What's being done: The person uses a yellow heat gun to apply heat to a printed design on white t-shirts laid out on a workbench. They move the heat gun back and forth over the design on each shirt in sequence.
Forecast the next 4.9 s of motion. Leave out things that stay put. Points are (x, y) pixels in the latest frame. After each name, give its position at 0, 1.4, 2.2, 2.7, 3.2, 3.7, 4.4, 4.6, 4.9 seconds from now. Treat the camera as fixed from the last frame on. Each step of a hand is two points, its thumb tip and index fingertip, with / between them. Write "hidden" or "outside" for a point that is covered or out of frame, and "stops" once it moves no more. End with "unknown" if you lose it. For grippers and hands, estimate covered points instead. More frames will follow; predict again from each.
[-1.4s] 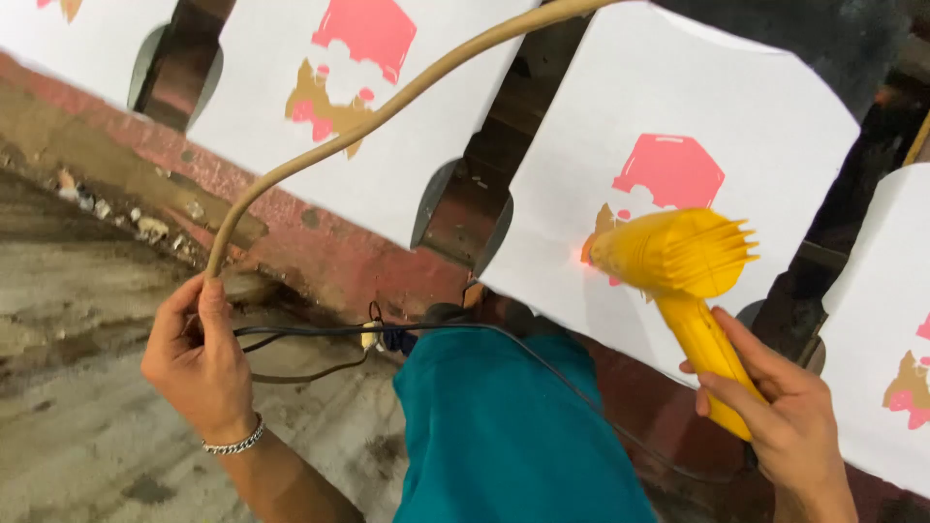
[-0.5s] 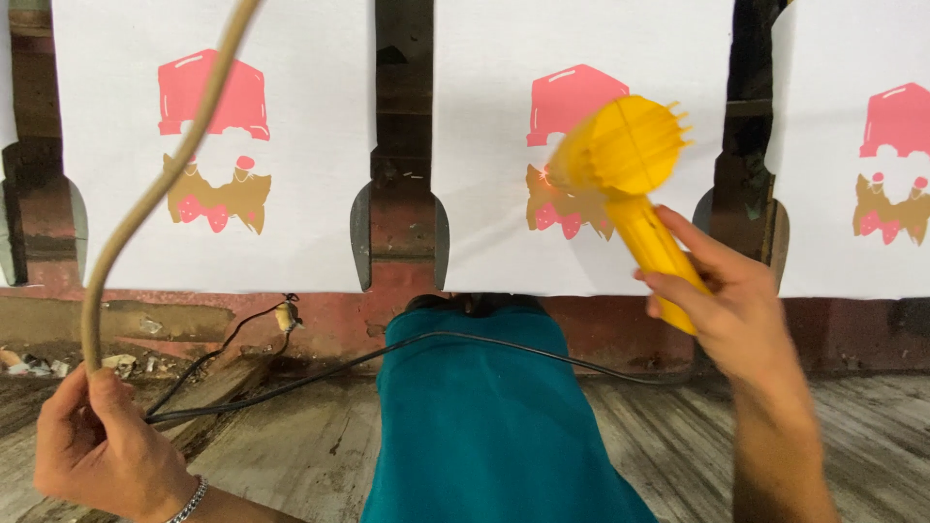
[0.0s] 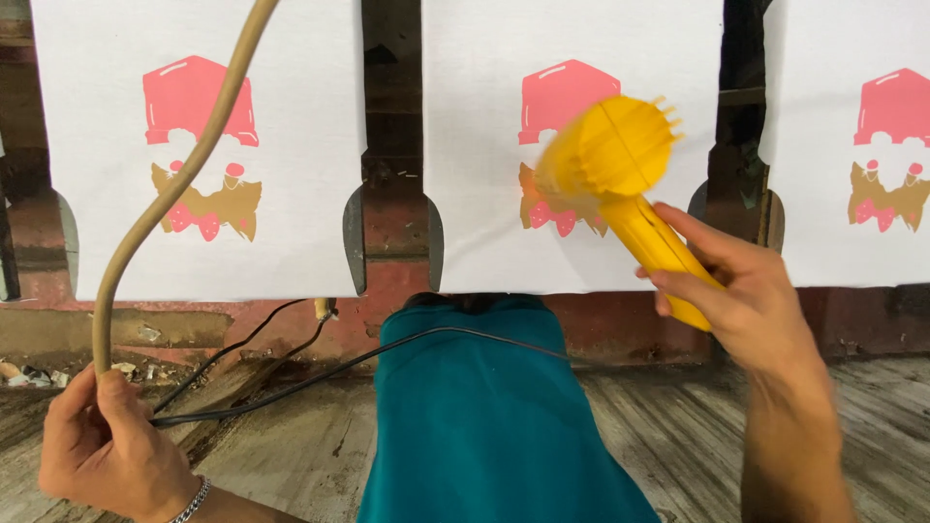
yellow heat gun: (618, 182) (602, 232) (664, 239) (665, 209) (691, 212) (714, 182) (689, 263) (688, 262) (692, 269)
stiff tan power cable: (186, 174) (215, 167) (225, 158) (235, 147) (222, 137) (241, 141) (250, 138) (242, 130) (247, 126)
left hand: (100, 368)/(102, 363) (135, 341)/(133, 339) (147, 333)/(137, 333) (154, 322)/(145, 323) (150, 323)/(139, 322) (153, 324)/(147, 323) (167, 311)/(160, 309) stops
right hand: (656, 279)/(656, 206) (652, 320)/(643, 253) (702, 354)/(697, 263) (684, 303)/(694, 239) (714, 312)/(726, 243) (716, 286)/(739, 218) (727, 363)/(729, 288) (724, 359)/(724, 286) (737, 366)/(733, 297)

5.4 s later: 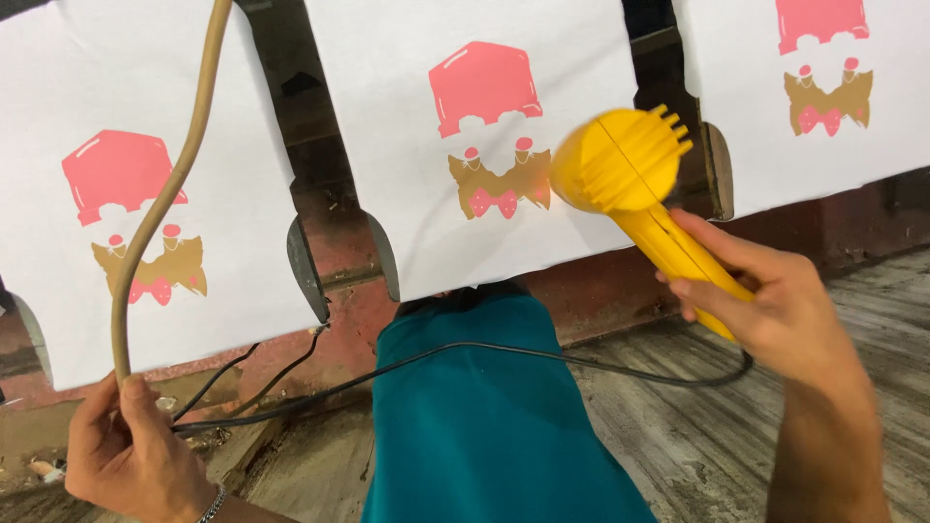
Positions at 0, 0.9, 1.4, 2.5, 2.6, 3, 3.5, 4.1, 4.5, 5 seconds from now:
yellow heat gun: (632, 193) (546, 209) (496, 168) (409, 183) (313, 217) (84, 276) (29, 290) (13, 284) (3, 283) outside
stiff tan power cable: (174, 180) (157, 208) (156, 224) (162, 124) (108, 135) outside outside outside outside outside
left hand: (126, 377)/(118, 376) (126, 405)/(118, 402) (122, 420)/(116, 421) (45, 459)/(21, 463) outside outside outside outside outside outside
right hand: (677, 291)/(673, 213) (616, 287)/(595, 223) (564, 241)/(545, 181) (490, 260)/(465, 192) (397, 294)/(376, 223) (155, 348)/(127, 281) (62, 370)/(77, 298) (46, 374)/(60, 301) (32, 372)/(55, 295) (3, 368)/(22, 289)

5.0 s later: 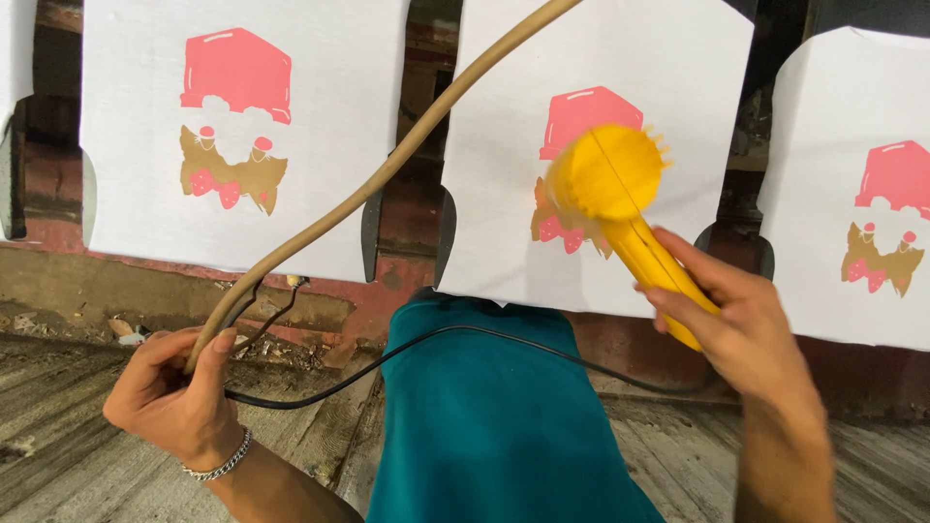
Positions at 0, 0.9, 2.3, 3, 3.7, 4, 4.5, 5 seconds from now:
yellow heat gun: (615, 203) (616, 224) (633, 221) (660, 254) (683, 254) (685, 255) (697, 298) (699, 262)
stiff tan power cable: (389, 169) (383, 178) (379, 141) (366, 144) (368, 127) (375, 126) (359, 121) (337, 121)
left hand: (229, 323)/(208, 336) (244, 310)/(222, 321) (247, 288)/(220, 292) (248, 287)/(222, 290) (262, 270)/(233, 271) (260, 272)/(243, 270) (260, 261)/(251, 269) (248, 269)/(242, 285)
right hand: (653, 295)/(654, 229) (656, 314)/(659, 252) (657, 313)/(665, 255) (689, 350)/(698, 287) (701, 349)/(714, 290) (702, 351)/(712, 290) (726, 396)/(734, 336) (721, 352)/(729, 295)

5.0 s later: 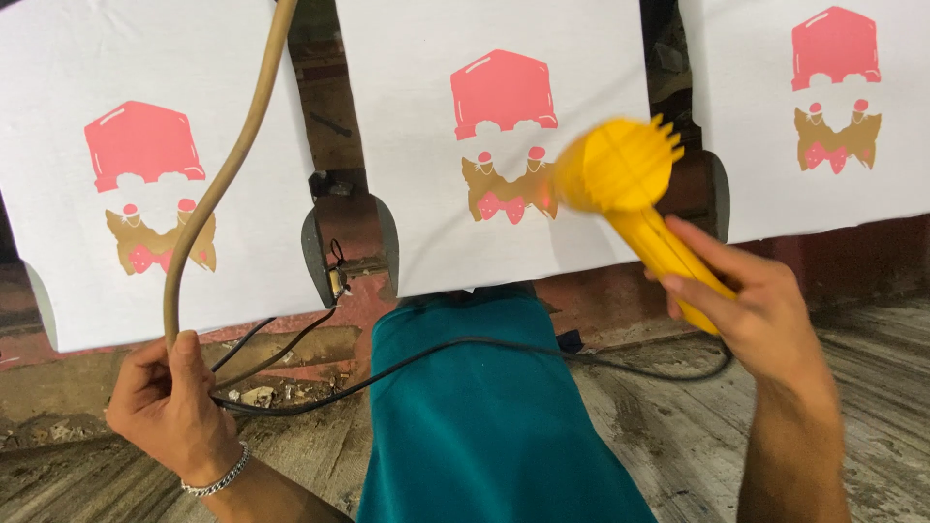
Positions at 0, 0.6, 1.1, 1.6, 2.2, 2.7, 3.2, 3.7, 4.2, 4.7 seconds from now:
yellow heat gun: (625, 196) (595, 173) (594, 162) (608, 164) (516, 152) (539, 151) (249, 228) (82, 251) (58, 245) (154, 232)
stiff tan power cable: (232, 163) (239, 170) (237, 167) (250, 162) (236, 195) (225, 180) (123, 179) outside outside outside
left hand: (185, 331)/(188, 347) (179, 349)/(177, 359) (179, 343)/(179, 355) (184, 334)/(180, 344) (180, 364)/(174, 371) (141, 403)/(134, 409) outside outside outside outside
right hand: (667, 280)/(666, 221) (644, 260)/(643, 198) (641, 251)/(641, 189) (655, 253)/(659, 190) (567, 239)/(560, 178) (613, 251)/(593, 174) (318, 307)/(305, 233) (125, 335)/(132, 262) (86, 335)/(113, 260) (196, 308)/(195, 245)

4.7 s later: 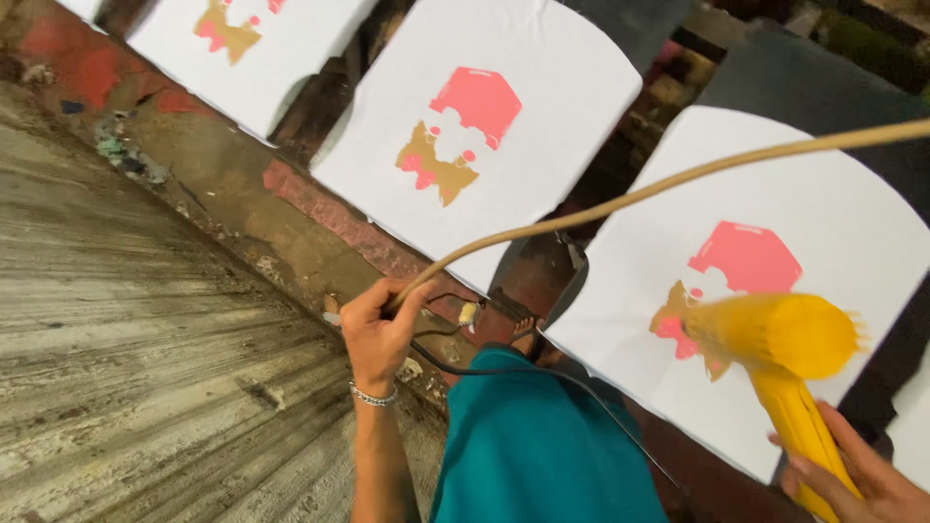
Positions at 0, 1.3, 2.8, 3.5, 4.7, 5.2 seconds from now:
yellow heat gun: (775, 360) (794, 368) (753, 347) (747, 353) (795, 404) (854, 401)
stiff tan power cable: (639, 195) (616, 193) (559, 195) (538, 195) (550, 180) (541, 175)
left hand: (429, 285)/(425, 291) (424, 269)/(417, 277) (397, 265)/(386, 279) (399, 263)/(385, 274) (422, 248)/(405, 260) (419, 242)/(402, 256)
right hand: (796, 460)/(809, 401) (808, 448)/(810, 413) (770, 447)/(792, 395) (765, 453)/(788, 401) (800, 512)/(829, 461) (837, 500)/(876, 456)

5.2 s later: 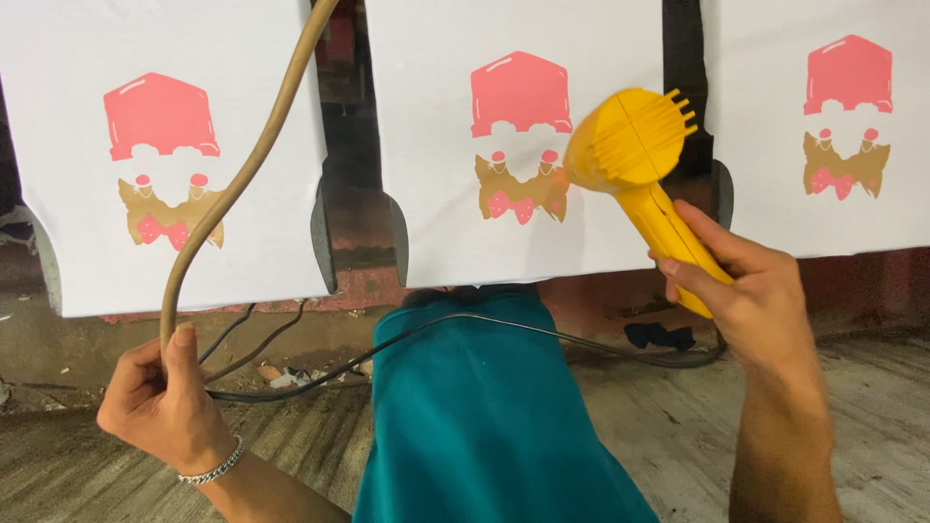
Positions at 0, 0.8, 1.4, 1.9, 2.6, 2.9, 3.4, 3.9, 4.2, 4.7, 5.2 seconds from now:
yellow heat gun: (634, 171) (642, 202) (616, 219) (642, 240) (567, 185) (538, 164) (511, 141) (153, 215) (120, 252) (62, 222) (41, 235)
stiff tan power cable: (256, 160) (282, 168) (263, 170) (266, 175) (257, 200) (266, 196) (250, 146) (69, 128) outside outside outside
left hand: (181, 324)/(184, 347) (206, 327)/(208, 347) (207, 315)/(203, 337) (205, 319)/(203, 340) (196, 354)/(199, 375) (196, 353)/(197, 376) (117, 390)/(122, 410) outside outside outside outside
right hand: (664, 266)/(675, 204) (687, 290)/(691, 229) (665, 312)/(663, 247) (698, 333)/(698, 268) (633, 266)/(622, 203) (600, 250)/(589, 188) (574, 258)/(544, 213) (217, 318)/(196, 221) (169, 339)/(161, 257) (107, 320)/(109, 240) (73, 320)/(82, 242)

